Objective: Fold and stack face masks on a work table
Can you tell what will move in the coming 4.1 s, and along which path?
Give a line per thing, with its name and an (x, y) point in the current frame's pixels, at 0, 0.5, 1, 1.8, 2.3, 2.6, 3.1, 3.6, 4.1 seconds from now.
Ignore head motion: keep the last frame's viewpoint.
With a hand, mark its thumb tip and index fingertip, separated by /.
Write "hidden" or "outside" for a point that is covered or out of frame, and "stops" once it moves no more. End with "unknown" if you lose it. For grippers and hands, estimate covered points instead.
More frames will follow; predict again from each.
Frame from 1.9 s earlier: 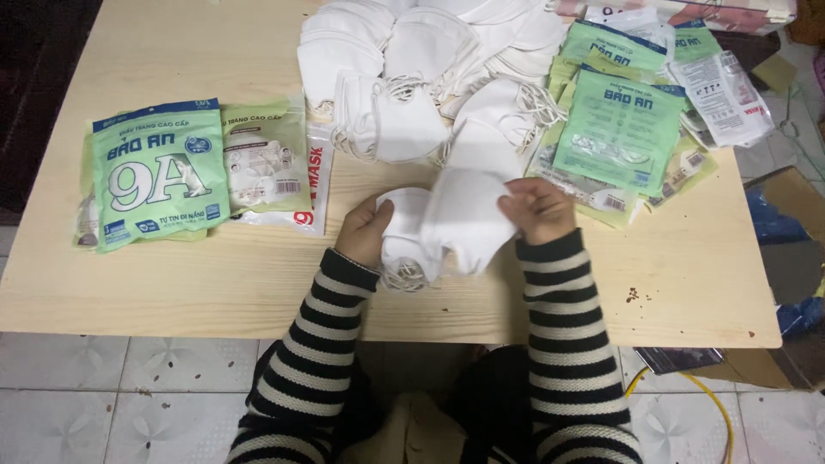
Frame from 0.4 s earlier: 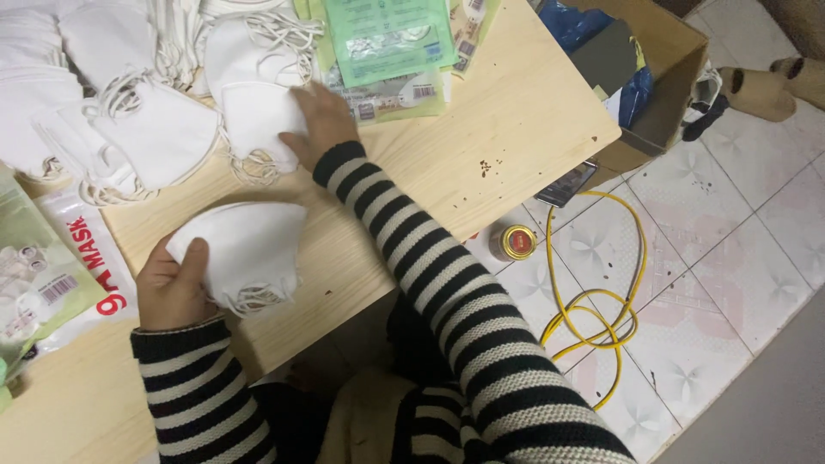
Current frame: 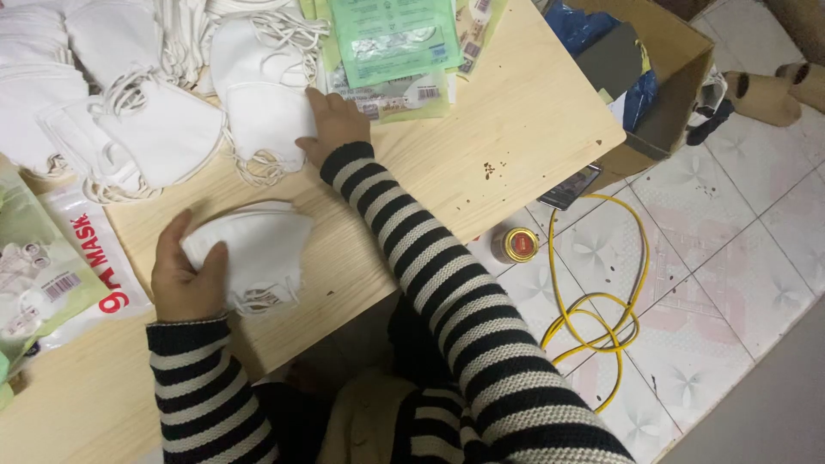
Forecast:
stack of white face masks: (251, 254) (257, 258) (253, 264) (244, 259) (244, 255) (234, 259) (239, 258) (229, 261) (233, 261)
white face mask: (268, 121) (265, 123) (237, 234) (198, 239) (213, 242) (210, 243) (223, 242) (216, 244) hidden
white face mask: hidden hidden (272, 126) (272, 126) (273, 133) (292, 145) (292, 146) (269, 163) (234, 234)
left hand: (217, 244)/(187, 213) (225, 248)/(227, 237) (195, 229)/(206, 232) (140, 242)/(150, 231) (157, 240)/(160, 223) (151, 242)/(158, 223) (156, 245)/(165, 228) (150, 240)/(161, 221) (145, 234)/(177, 222)
right hand: (299, 140)/(312, 90) (297, 102)/(300, 103) (256, 205)/(257, 192) (296, 146)/(307, 103) (301, 108)/(306, 98) (330, 120)/(325, 117) (313, 151)/(319, 125) (277, 150)/(276, 108) (252, 218)/(247, 187)

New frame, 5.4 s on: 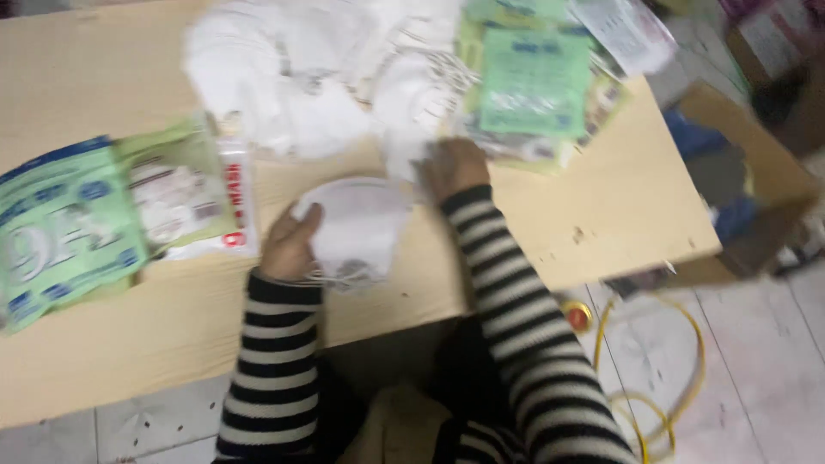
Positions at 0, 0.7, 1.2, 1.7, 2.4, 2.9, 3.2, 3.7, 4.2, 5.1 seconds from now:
stack of white face masks: (355, 232) (350, 236) (347, 240) (345, 238) (342, 230) (361, 239) (360, 236) (366, 216) (421, 148) (426, 142)
stack of white face masks: hidden hidden (430, 152) (410, 154) (411, 141) (357, 213) (276, 185) (284, 181) (342, 199) (332, 210)
white face mask: hidden (421, 139) (351, 215) (354, 225) (337, 210) hidden hidden hidden hidden hidden
left hand: (318, 201)/(324, 196) (332, 216)/(338, 195) (325, 201)/(332, 197) (323, 208)/(329, 211) (297, 198)/(311, 205) (325, 190)/(338, 202) (227, 183)/(244, 167) (238, 190)/(239, 158) (302, 192)/(306, 175) (299, 195)/(309, 193)
right hand: (424, 161)/(436, 146) (456, 131)/(457, 132) (374, 192)/(380, 192) (426, 166)/(443, 138) (441, 135)/(451, 122) (376, 190)/(380, 182) (366, 189)/(380, 167) (365, 223)/(371, 213) (423, 164)/(445, 117) (431, 158)/(435, 141)

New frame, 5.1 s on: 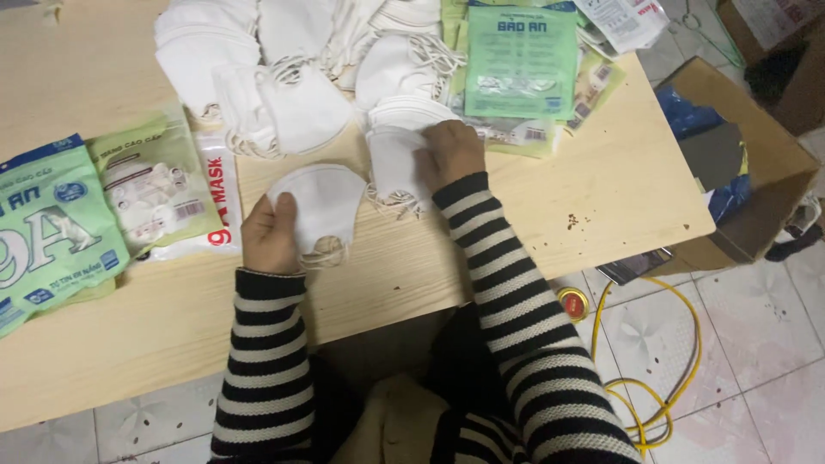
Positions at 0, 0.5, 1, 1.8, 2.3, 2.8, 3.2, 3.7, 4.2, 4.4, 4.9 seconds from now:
stack of white face masks: (318, 209) (334, 221) (322, 221) (350, 226) (337, 215) (307, 209) (346, 225) (345, 226) (324, 221) (323, 226) (355, 231)
white face mask: (402, 157) (397, 166) (373, 204) (349, 226) (334, 215) hidden hidden hidden hidden hidden hidden
white face mask: hidden hidden hidden (400, 153) (387, 163) (364, 188) (355, 216) (355, 213) (392, 199) (386, 206) (358, 223)
left hand: (284, 194)/(294, 191) (306, 197)/(318, 196) (304, 195)/(320, 194) (325, 206)/(326, 200) (304, 197)/(309, 194) (284, 194)/(288, 187) (310, 191)/(316, 186) (311, 186)/(327, 184) (300, 194)/(317, 193) (307, 194)/(323, 193) (332, 211)/(324, 187)
right hand: (420, 151)/(423, 134) (411, 169)/(416, 149) (376, 203)/(373, 171) (413, 170)/(438, 117) (406, 144)/(413, 137) (394, 158)/(394, 150) (372, 182)/(376, 172) (367, 182)/(374, 176) (400, 163)/(402, 161) (389, 168)/(393, 160) (392, 165)/(392, 160)

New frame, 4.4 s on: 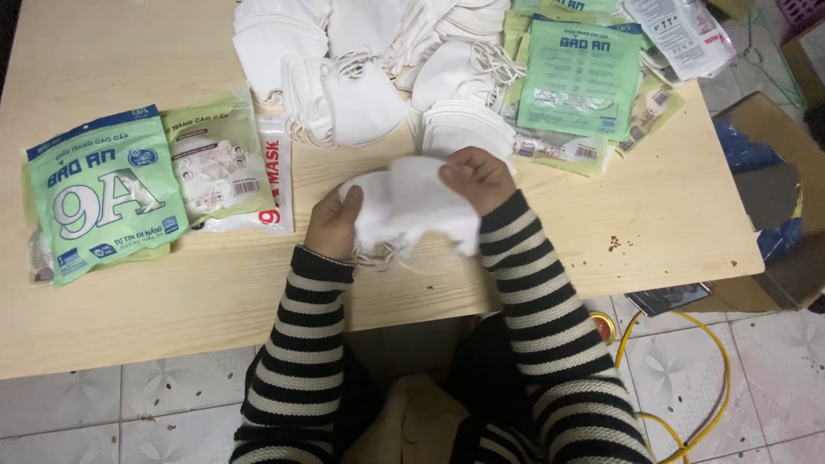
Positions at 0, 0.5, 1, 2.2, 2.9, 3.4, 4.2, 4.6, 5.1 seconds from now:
stack of white face masks: (371, 214) (397, 223) (392, 216) (390, 218) (388, 225) (386, 219) (388, 225) (384, 226) (400, 227)
white face mask: (432, 202) (400, 217) (393, 208) (390, 211) hidden hidden hidden hidden hidden
white face mask: hidden hidden hidden (446, 161) (416, 195) (389, 211) (389, 216) hidden hidden
white face mask: hidden hidden hidden hidden hidden hidden (451, 170) (427, 211) (402, 219)
left hand: (358, 182)/(373, 183) (377, 202)/(371, 177) (374, 195)/(383, 194) (368, 202)/(377, 190) (342, 168)/(373, 181) (363, 189)/(367, 186) (368, 192)/(371, 188) (372, 187)/(379, 190) (379, 194)/(382, 193)
right hand: (440, 166)/(445, 159) (440, 164)/(440, 158) (459, 172)/(487, 127) (456, 168)/(471, 141) (424, 188)/(431, 162) (435, 160)/(440, 156) (468, 164)/(476, 152) (430, 193)/(434, 179) (445, 155)/(454, 140)

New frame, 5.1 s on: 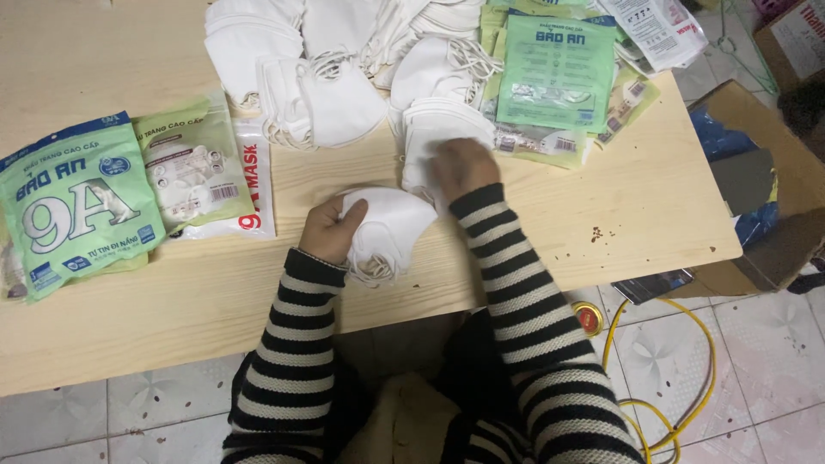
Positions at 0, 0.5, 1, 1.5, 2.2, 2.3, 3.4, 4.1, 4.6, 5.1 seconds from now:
stack of white face masks: (385, 229) (378, 225) (379, 228) (381, 221) (368, 219) (360, 226) (378, 219) (367, 222) (372, 220) (374, 222)
white face mask: hidden (433, 156) (387, 211) (385, 212) (371, 211) hidden hidden hidden hidden hidden
white face mask: hidden hidden hidden hidden (435, 142) (416, 166) (379, 210) (365, 212) hidden hidden
white face mask: hidden hidden hidden hidden hidden hidden (433, 146) (408, 156) (370, 198) (374, 211)
left hand: (363, 197)/(367, 196) (351, 192)/(348, 181) (344, 187)/(359, 183) (356, 192)/(361, 185) (342, 194)/(347, 190) (340, 191)/(345, 188) (357, 188)/(358, 186) (347, 185)/(352, 185) (356, 184)/(352, 179) (349, 199)/(337, 165)
right hand: (428, 156)/(436, 140) (457, 145)/(464, 137) (403, 192)/(408, 183) (441, 153)/(449, 133) (466, 137)/(470, 140) (453, 142)/(456, 142) (443, 164)/(472, 120) (422, 160)/(439, 149) (391, 185)/(405, 165) (442, 163)/(474, 119)

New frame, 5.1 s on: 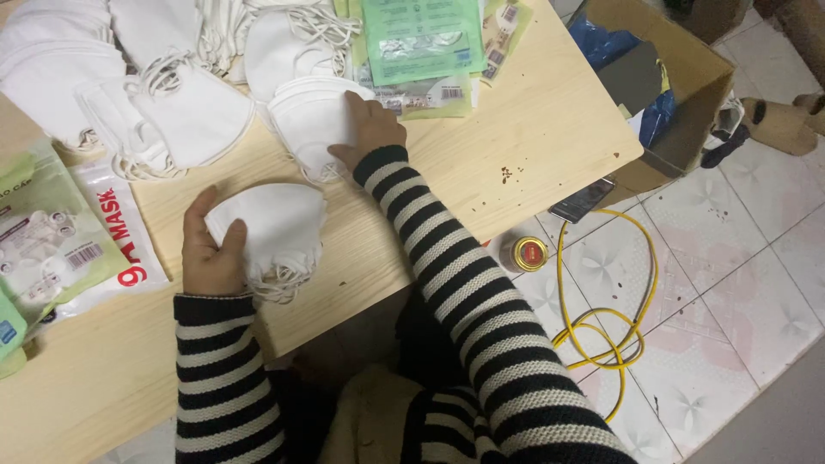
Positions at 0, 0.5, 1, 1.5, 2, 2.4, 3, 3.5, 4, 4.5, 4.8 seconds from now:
stack of white face masks: (271, 235) (275, 237) (276, 246) (272, 231) (278, 232) (271, 232) (264, 229) (257, 231) (254, 244) (247, 237) (246, 235)
white face mask: (317, 131) (313, 134) (290, 168) (270, 217) (278, 219) hidden hidden hidden hidden hidden hidden
white face mask: hidden hidden hidden hidden (318, 131) (302, 132) (257, 211) (242, 211) hidden hidden hidden
white face mask: hidden hidden hidden hidden hidden hidden hidden (316, 132) (238, 206) (234, 217) (234, 217)
left hand: (231, 220)/(203, 188) (243, 225)/(257, 210) (219, 204)/(239, 205) (232, 211)/(241, 213) (240, 219)/(236, 209) (207, 212)/(216, 198) (207, 210)/(222, 200) (190, 212)/(200, 198) (181, 209)/(197, 193) (171, 210)/(200, 198) (199, 210)/(212, 199)
right hand: (332, 147)/(350, 92) (339, 130)/(346, 103) (310, 143)/(320, 140) (325, 130)/(327, 123) (333, 141)/(348, 89) (338, 97)/(342, 93) (299, 154)/(299, 150) (336, 140)/(335, 129) (266, 204)/(262, 189) (263, 225)/(244, 222) (256, 247)/(238, 228)

